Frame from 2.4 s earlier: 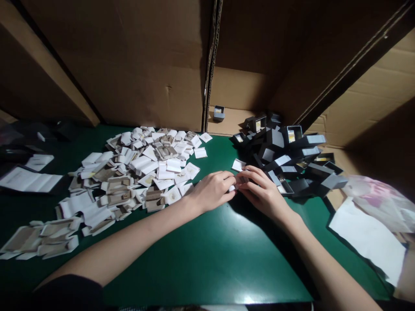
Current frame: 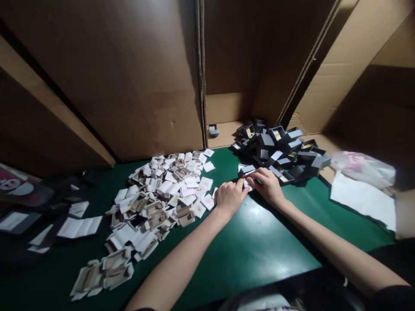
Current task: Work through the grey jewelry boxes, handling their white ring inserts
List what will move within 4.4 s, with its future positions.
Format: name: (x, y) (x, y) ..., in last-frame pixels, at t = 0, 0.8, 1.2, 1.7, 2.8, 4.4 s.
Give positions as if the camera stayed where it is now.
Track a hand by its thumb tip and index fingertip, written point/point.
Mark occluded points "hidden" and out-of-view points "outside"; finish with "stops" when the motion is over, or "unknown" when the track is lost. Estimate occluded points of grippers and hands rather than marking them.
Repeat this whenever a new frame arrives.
grey jewelry box: (247, 174) (244, 172) (238, 169) (238, 168) (235, 169) hidden
white folded cardboard insert: (247, 184) (246, 179) (240, 173) (240, 172) (236, 178) hidden
left hand: (247, 189)/(243, 181) (244, 190)/(247, 186) (238, 188)/(242, 181) (241, 188)/(243, 182) (238, 182)/(240, 176) unknown
right hand: (249, 179)/(247, 178) (247, 177)/(246, 179) (243, 178)/(238, 178) (246, 178)/(240, 178) (245, 180)/(237, 178) (247, 186)/(240, 188)

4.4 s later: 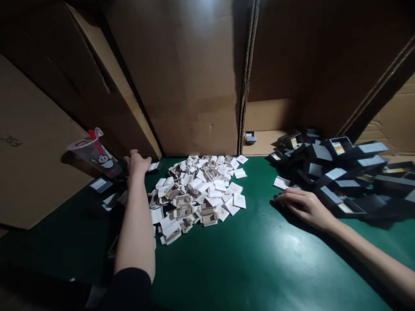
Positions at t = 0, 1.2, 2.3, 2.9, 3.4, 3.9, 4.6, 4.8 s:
grey jewelry box: hidden (330, 173) (272, 214) (273, 196) stops
small white square card: (239, 200) (239, 200) (244, 197) (250, 179) (278, 196) (285, 203) stops
right hand: (285, 201)/(276, 202) (319, 176)/(319, 165) (279, 234)/(270, 215) (277, 213)/(281, 204) (286, 198)/(283, 199) (292, 195)/(288, 197) (285, 201)/(279, 199) (286, 201)/(278, 198)

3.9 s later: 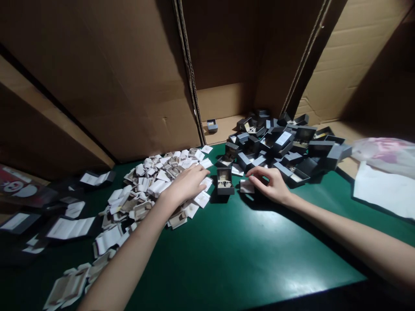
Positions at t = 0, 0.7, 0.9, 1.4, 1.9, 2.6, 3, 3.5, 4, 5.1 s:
grey jewelry box: (224, 183) (224, 183) (224, 183) (224, 183) (224, 183) (224, 183) (224, 183) (224, 183) (224, 183) (239, 188)
small translucent white sachet: hidden (202, 184) (203, 181) (210, 185) (214, 163) (225, 171) (203, 150) (197, 150) (235, 181) (243, 179)
left hand: (205, 184)/(210, 176) (201, 174)/(201, 176) (205, 171)/(202, 172) (211, 182)/(211, 179) (209, 160)/(208, 161) (224, 167)/(221, 164) (202, 151)/(199, 149) (198, 149)/(194, 145) (230, 176)/(225, 167) (241, 201)/(243, 169)
right hand: (250, 177)/(248, 179) (246, 184)/(241, 184) (247, 184)/(240, 183) (247, 183)/(241, 181) (251, 180)/(247, 175) (246, 195)/(234, 183) (251, 177)/(244, 170) (252, 183)/(242, 186) (248, 183)/(241, 182) (251, 179)/(249, 176)

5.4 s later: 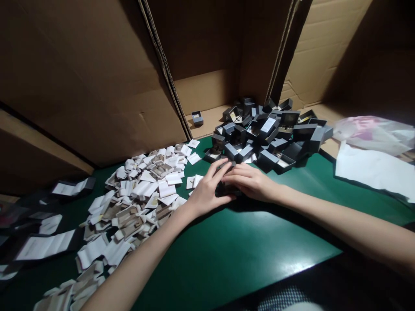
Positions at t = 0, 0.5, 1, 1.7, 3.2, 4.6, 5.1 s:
grey jewelry box: (226, 186) (228, 183) (223, 174) (210, 165) (223, 179) (219, 176) (215, 174)
small white square card: hidden hidden hidden (237, 174) (222, 172) (219, 179) (218, 178)
small translucent white sachet: (228, 176) (227, 182) (219, 178) (211, 168) hidden hidden hidden
left hand: (234, 197)/(235, 163) (235, 196)/(233, 163) (230, 188)/(225, 172) (219, 177)/(211, 177) (227, 192)/(220, 164) (226, 189)/(218, 179) (226, 187)/(218, 176)
right hand: (235, 182)/(224, 183) (239, 182)/(232, 186) (240, 181)/(226, 182) (243, 174)/(237, 173) (226, 172)/(223, 171) (236, 174)/(220, 174) (237, 190)/(224, 190)

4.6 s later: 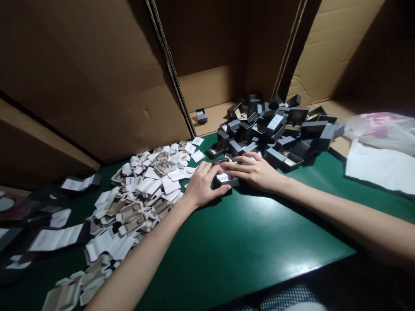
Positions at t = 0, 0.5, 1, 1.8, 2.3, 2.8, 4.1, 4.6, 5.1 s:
grey jewelry box: (224, 174) (221, 171) (220, 171) (227, 171) (228, 173) (230, 175) (231, 170) (223, 174) (233, 164)
small white square card: (223, 177) (222, 176) (222, 175) (228, 179) (231, 180) (233, 180) (234, 176) hidden hidden
white folded cardboard insert: hidden hidden hidden hidden hidden (147, 198) (154, 194) (208, 195) (236, 170)
right hand: (241, 172)/(225, 172) (242, 188)/(229, 188) (242, 190)/(230, 193) (231, 211)/(220, 211) (171, 191)/(168, 197) (160, 192)/(142, 191) (160, 194)/(155, 197) (217, 207)/(213, 189) (240, 174)/(235, 166)

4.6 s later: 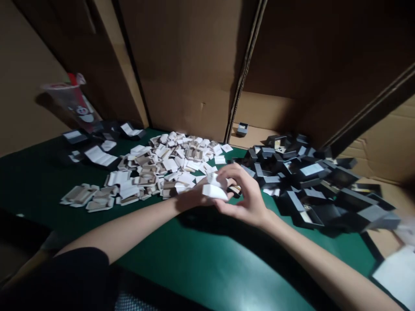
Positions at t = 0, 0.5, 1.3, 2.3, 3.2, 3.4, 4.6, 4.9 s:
grey jewelry box: (234, 183) (248, 179) (248, 179) (248, 179) (248, 179) (248, 179) (252, 180) (251, 178)
white folded cardboard insert: (215, 187) (248, 187) (239, 187) (237, 189) (242, 185) (240, 185) (242, 190) (240, 193)
left hand: (228, 185)/(228, 180) (232, 191)/(233, 190) (230, 186)/(235, 184) (235, 188)/(236, 181) (236, 189)/(236, 185) (237, 193)/(234, 181) (237, 193)/(238, 193) (235, 196)/(241, 193)
right hand: (216, 201)/(222, 185) (249, 193)/(249, 183) (251, 193)/(243, 182) (250, 197)/(247, 191) (247, 198)/(248, 195) (247, 198)/(246, 193) (251, 194)/(249, 190) (240, 201)/(243, 189)

